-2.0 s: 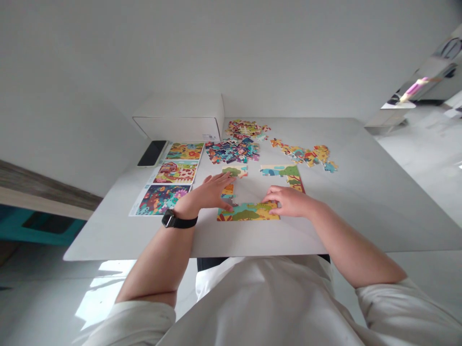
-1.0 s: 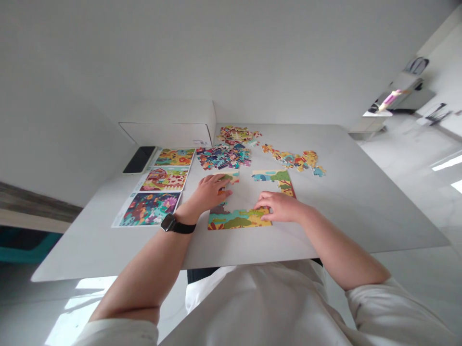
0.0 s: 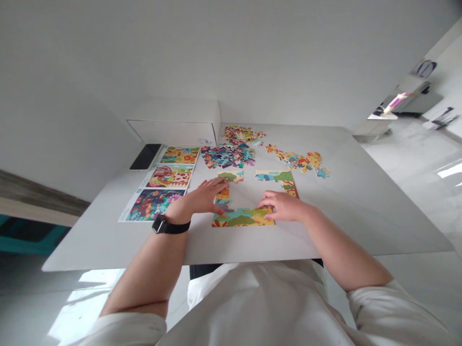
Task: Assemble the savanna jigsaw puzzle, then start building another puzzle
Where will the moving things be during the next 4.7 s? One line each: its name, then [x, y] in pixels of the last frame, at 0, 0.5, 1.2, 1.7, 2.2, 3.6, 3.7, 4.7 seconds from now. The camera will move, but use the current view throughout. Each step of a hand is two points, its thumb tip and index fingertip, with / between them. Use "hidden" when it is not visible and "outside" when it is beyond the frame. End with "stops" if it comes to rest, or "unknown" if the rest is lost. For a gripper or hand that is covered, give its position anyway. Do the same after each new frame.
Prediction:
pale sky puzzle piece with teal and red patches: hidden hidden hidden hidden hidden [290, 161] [289, 161] [273, 159]
left hand: [225, 215]/[231, 185] [230, 193]/[230, 183] [229, 188]/[230, 182] [229, 189]/[231, 183] [229, 189]/[231, 183] [226, 186]/[231, 180] [226, 186]/[231, 181] [249, 169]/[246, 166]
right hand: [265, 218]/[256, 211] [264, 210]/[257, 204] [295, 161]/[289, 159] [298, 160]/[295, 159] [296, 159]/[296, 157] [293, 163]/[293, 160] unknown

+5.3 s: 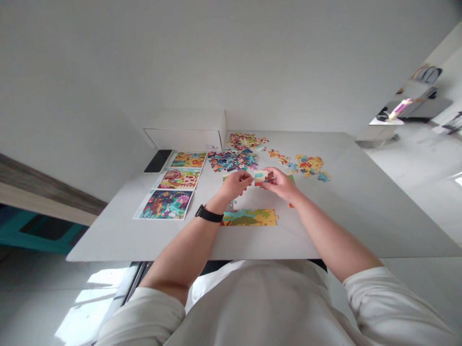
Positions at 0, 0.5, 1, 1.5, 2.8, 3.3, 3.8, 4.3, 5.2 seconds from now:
pale sky puzzle piece with teal and red patches: [261, 178] [256, 179] [258, 176] [247, 179] stops
left hand: [254, 179]/[250, 183] [252, 178]/[248, 183] [233, 175]/[233, 170] [240, 185]/[243, 179] [246, 190]/[249, 181] [240, 186]/[247, 178] [240, 186]/[248, 182] [241, 186]/[249, 183] [249, 190]/[251, 180]
right hand: [261, 184]/[261, 170] [265, 185]/[257, 179] [266, 181]/[259, 177] [257, 183]/[251, 180] [261, 182]/[255, 176] [261, 183]/[254, 178] [261, 183]/[254, 180] [259, 183]/[253, 180] [262, 183]/[256, 177]

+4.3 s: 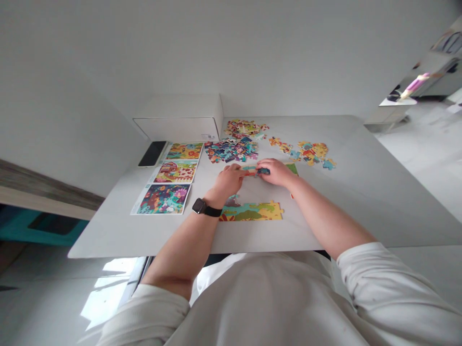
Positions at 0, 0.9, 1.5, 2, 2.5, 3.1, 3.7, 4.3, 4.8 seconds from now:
left hand: [241, 177]/[249, 173] [249, 181]/[251, 170] [253, 185]/[254, 173] [252, 184]/[254, 174] [243, 186]/[243, 170] [237, 203]/[241, 173] [229, 203]/[234, 174] [231, 198]/[235, 173] [236, 175]/[237, 166]
right hand: [259, 174]/[253, 171] [263, 173]/[256, 167] [263, 174]/[255, 173] [267, 172]/[256, 173] [292, 174]/[283, 169] [289, 185]/[283, 174] [288, 185]/[282, 173] [289, 183]/[282, 173] [308, 167]/[303, 161]

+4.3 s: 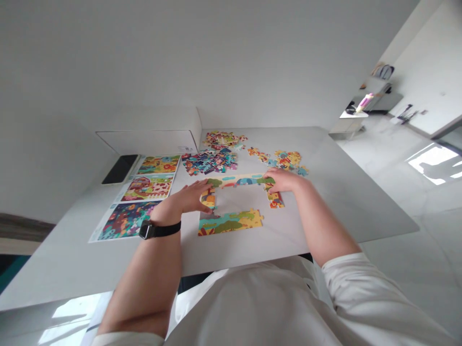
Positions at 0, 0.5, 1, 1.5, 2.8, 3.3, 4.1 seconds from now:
left hand: [212, 211]/[215, 185] [216, 187]/[216, 178] stops
right hand: [269, 192]/[262, 182] [285, 175]/[280, 170] [291, 171]/[285, 166] [290, 168]/[292, 165] [282, 169]/[274, 167] [280, 170]/[272, 164] [285, 163]/[284, 162]

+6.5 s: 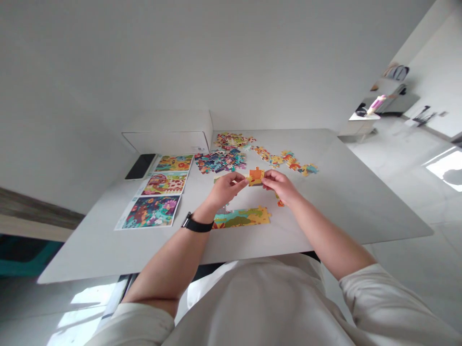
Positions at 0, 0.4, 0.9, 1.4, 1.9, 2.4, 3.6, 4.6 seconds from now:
orange and yellow puzzle piece: [256, 177] [256, 177] [256, 178] [274, 178] [287, 209] [286, 209] [285, 211] [289, 211]
left hand: [250, 180]/[245, 183] [250, 180]/[245, 186] [251, 180]/[245, 187] [253, 188]/[252, 188] [270, 222]/[282, 215] [271, 229]/[285, 220] [270, 231]/[283, 221] [260, 219]/[267, 213]
right hand: [259, 179]/[263, 180] [263, 176]/[263, 176] [263, 187]/[259, 176] [279, 188]/[275, 178] [294, 218]/[291, 211] [293, 219]/[290, 214] [289, 222]/[282, 211] [303, 199]/[296, 189]

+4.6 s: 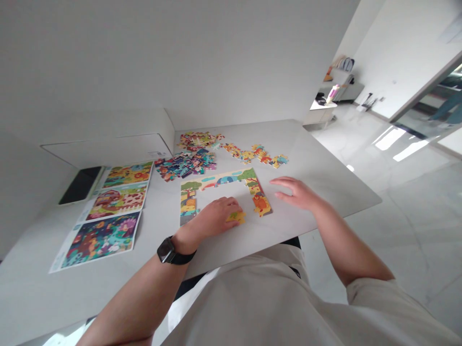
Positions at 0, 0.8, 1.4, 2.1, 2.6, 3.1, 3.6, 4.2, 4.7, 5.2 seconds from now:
left hand: [236, 221]/[243, 213] [235, 221]/[241, 211] [236, 217]/[241, 211] [211, 185]/[214, 180] [207, 183]/[210, 177] [202, 181]/[204, 176] [201, 181]/[202, 172] [202, 182]/[202, 179] [202, 182]/[201, 174] [199, 182]/[198, 172]
right hand: [275, 193]/[267, 184] [279, 169]/[276, 165] [289, 165]/[290, 162] [272, 167]/[269, 161] [270, 168]/[265, 166] [262, 162]/[258, 157] [273, 160]/[268, 155] [255, 164]/[251, 158] [263, 163]/[261, 154] [267, 161]/[262, 154]

